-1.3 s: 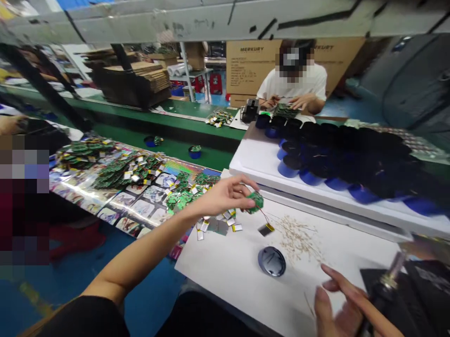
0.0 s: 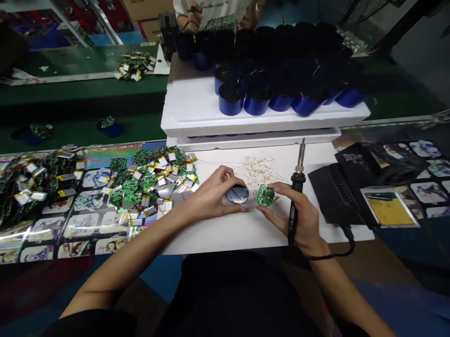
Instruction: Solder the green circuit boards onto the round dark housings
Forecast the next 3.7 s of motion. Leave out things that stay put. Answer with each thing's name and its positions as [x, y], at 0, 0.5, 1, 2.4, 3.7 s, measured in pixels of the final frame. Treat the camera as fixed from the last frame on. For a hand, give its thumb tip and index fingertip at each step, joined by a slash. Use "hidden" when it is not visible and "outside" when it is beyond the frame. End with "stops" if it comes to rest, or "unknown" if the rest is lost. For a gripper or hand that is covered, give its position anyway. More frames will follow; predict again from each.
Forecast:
black soldering iron: [296, 192] [282, 189] [258, 196] [260, 188] [297, 209]
green circuit board with battery: [265, 196] [256, 190] [238, 198] [233, 199] [238, 196]
left hand: [244, 208]/[246, 188] [239, 199]/[241, 197] [238, 190]/[231, 185] [237, 189]/[234, 191] [233, 198]/[234, 202]
right hand: [260, 206]/[275, 188] [253, 200]/[263, 182] [236, 204]/[238, 193] [241, 194]/[239, 186] [291, 208]/[287, 201]

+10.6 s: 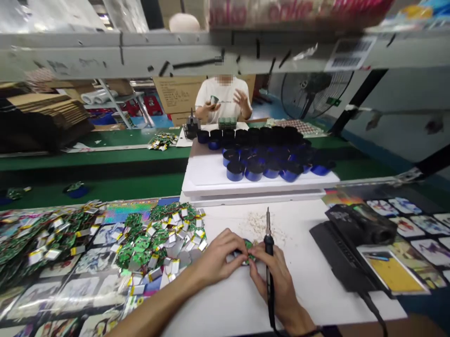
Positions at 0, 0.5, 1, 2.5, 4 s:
black soldering iron: [269, 262] [272, 260] [270, 259] [322, 319] [305, 313]
right hand: [256, 259]/[251, 253] [255, 261]/[253, 253] [254, 261]/[251, 254] [310, 310]/[306, 296] [296, 309]/[288, 297]

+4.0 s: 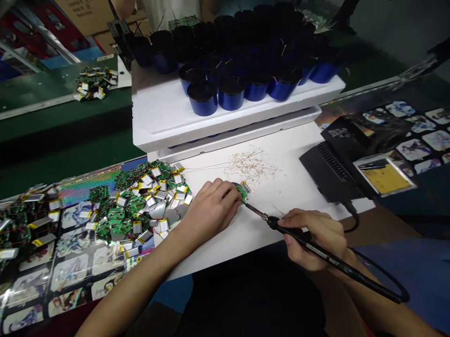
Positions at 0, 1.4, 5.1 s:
black soldering iron: [297, 235] [310, 206] [309, 191]
green circuit board with battery: [241, 193] [246, 193] outside
round dark blue housing: [235, 193] [240, 192] outside
left hand: [240, 199]/[237, 200] [239, 201]/[239, 201] [140, 181]/[135, 175]
right hand: [287, 232]/[281, 227] [297, 197]/[299, 192] [283, 201]/[286, 189]

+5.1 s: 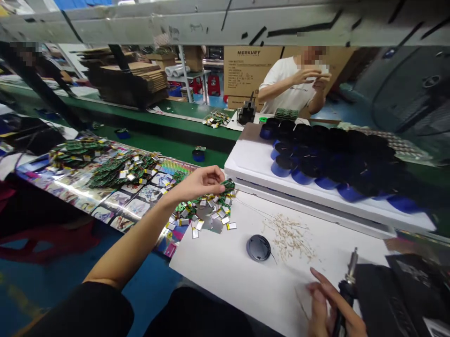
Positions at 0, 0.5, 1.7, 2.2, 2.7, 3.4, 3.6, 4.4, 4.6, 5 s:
black soldering iron: [346, 300] [311, 264] [282, 259] [284, 261] [282, 263] [295, 257] [296, 258] [297, 265] [317, 275] [343, 290]
green circuit board with battery: [228, 186] [283, 239] [261, 242] [262, 245] [262, 244] [263, 245] [263, 246] [264, 243] stops
round dark blue housing: [258, 248] [258, 248] [253, 239] [254, 234] [254, 234] [256, 235] [257, 237] [256, 236] [259, 235] [261, 231]
left hand: [227, 189]/[220, 183] [287, 249]/[273, 235] [265, 231]/[265, 226] [267, 236]/[261, 235] [266, 239]/[260, 237] [268, 247]/[265, 245] [268, 247]/[265, 243] [263, 242]/[263, 244] [261, 243]/[261, 246] [260, 241]/[260, 246]
right hand: [310, 287]/[318, 279] [271, 252]/[291, 245] [262, 254]/[268, 241] [264, 255]/[267, 243] [264, 254]/[266, 245] [271, 246]/[279, 240] [271, 246]/[280, 241] [275, 257]/[281, 248] [299, 270]/[302, 259] [333, 279]/[332, 276]

